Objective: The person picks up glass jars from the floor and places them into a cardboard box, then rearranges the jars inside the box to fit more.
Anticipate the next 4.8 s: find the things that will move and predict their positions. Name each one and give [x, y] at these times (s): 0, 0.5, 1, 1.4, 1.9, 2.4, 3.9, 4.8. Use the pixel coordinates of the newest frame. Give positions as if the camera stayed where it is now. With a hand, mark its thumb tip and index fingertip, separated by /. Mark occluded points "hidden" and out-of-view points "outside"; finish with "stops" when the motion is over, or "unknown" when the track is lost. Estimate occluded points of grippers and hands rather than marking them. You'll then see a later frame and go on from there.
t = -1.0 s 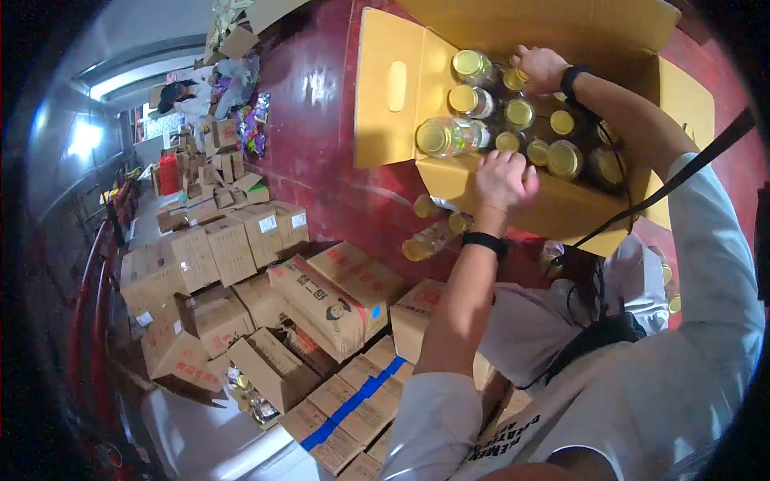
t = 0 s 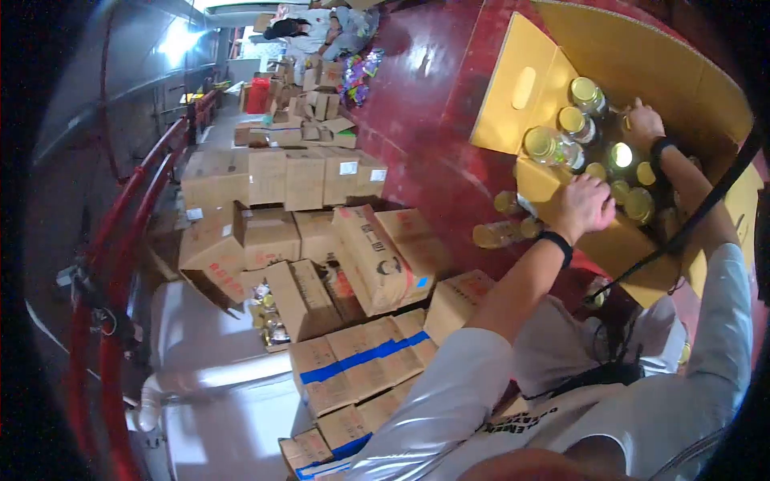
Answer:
right hand: [629, 131]/[631, 115] [635, 131]/[637, 124] [628, 148]/[624, 127] [630, 135]/[632, 108] [625, 130]/[627, 101] [635, 138]/[632, 108] [644, 140]/[646, 117] [644, 135]/[637, 116]

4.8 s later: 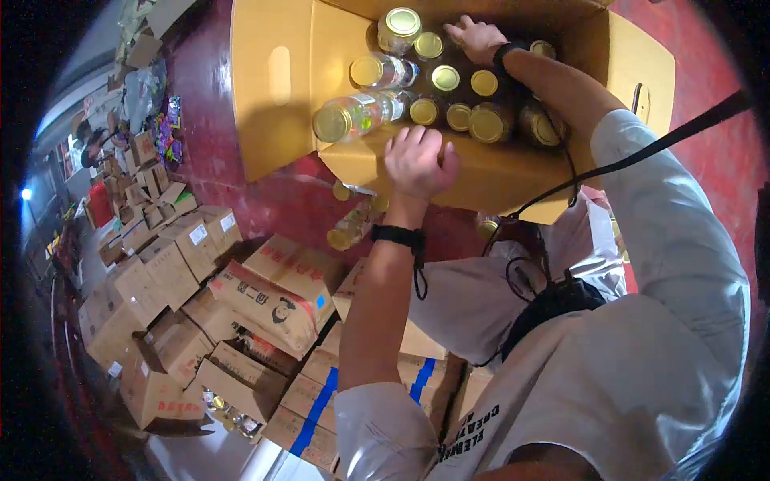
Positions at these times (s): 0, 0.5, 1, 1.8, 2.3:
tall glass jar with pale gold lid: [399, 30] [399, 30] [399, 30] [363, 41] [353, 52]
right hand: [466, 42]/[450, 25] [469, 41]/[446, 29] [432, 61]/[428, 32] [387, 45]/[393, 6] [388, 50]/[384, 8]

